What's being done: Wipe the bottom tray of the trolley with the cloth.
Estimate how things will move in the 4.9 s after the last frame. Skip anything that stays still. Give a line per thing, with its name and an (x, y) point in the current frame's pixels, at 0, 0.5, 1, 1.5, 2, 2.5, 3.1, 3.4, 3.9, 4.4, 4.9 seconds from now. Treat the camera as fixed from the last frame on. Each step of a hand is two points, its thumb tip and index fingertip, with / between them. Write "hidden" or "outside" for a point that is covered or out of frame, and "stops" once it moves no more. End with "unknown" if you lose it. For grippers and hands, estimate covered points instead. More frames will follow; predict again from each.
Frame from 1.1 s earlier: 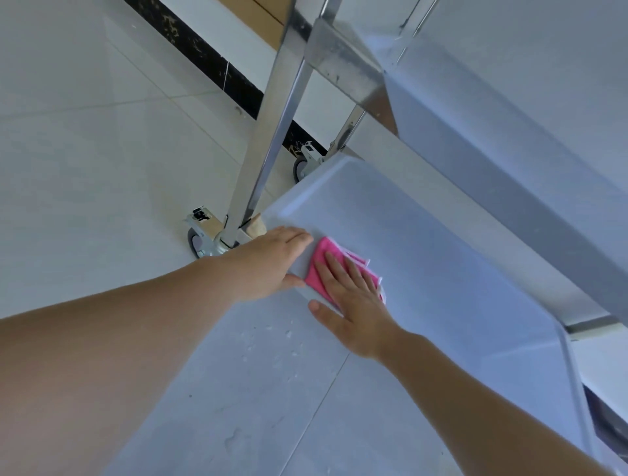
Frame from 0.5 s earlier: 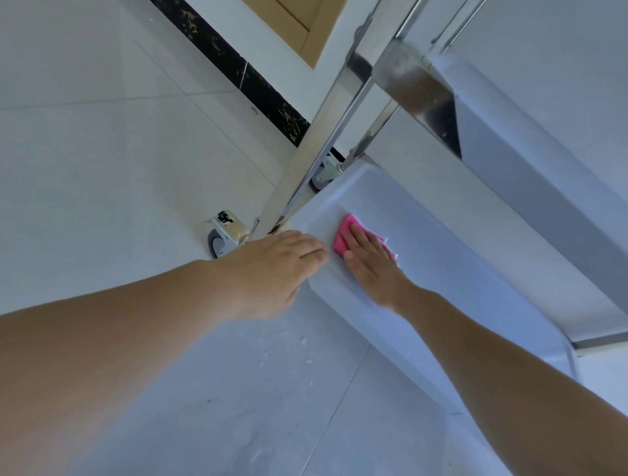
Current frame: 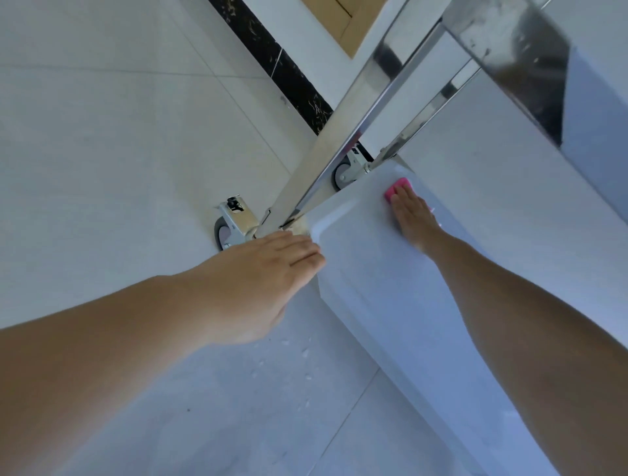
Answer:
pink cloth with white trim: (402, 196) (410, 182) (365, 195) (327, 247) (315, 258) (318, 252) (395, 343) (410, 361) (459, 415) outside outside
left hand: (296, 286)/(333, 246) (277, 296)/(319, 258) (259, 299)/(305, 259) (233, 287)/(296, 255) (189, 311)/(247, 281) (209, 313)/(263, 287) (299, 377)/(353, 356) (318, 395)/(373, 377) (395, 410)/(444, 397) outside outside
right hand: (389, 217)/(392, 186) (387, 183)/(393, 172) (346, 210)/(350, 179) (304, 274)/(293, 233) (316, 302)/(282, 262) (314, 299)/(290, 260) (392, 395)/(370, 355) (407, 416)/(387, 371) (459, 467)/(429, 424) outside outside

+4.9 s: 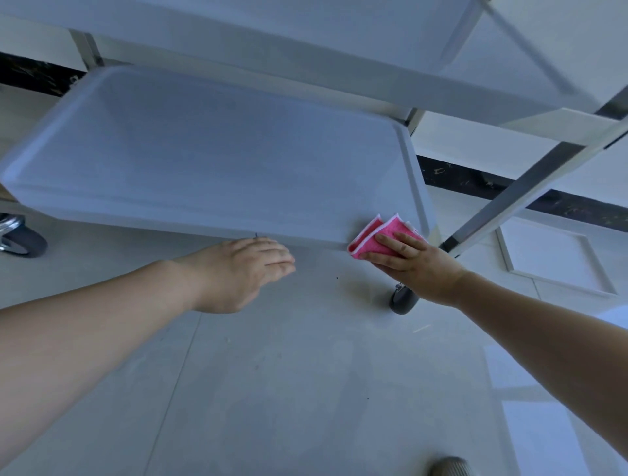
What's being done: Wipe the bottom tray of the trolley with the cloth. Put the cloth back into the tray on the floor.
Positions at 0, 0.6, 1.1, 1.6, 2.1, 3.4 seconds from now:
pink cloth with white trim: (384, 238) (422, 253) hidden hidden hidden outside
left hand: (258, 275)/(298, 258) (325, 250)/(359, 235) unknown
right hand: (402, 266)/(370, 254) (451, 272)/(415, 258) unknown

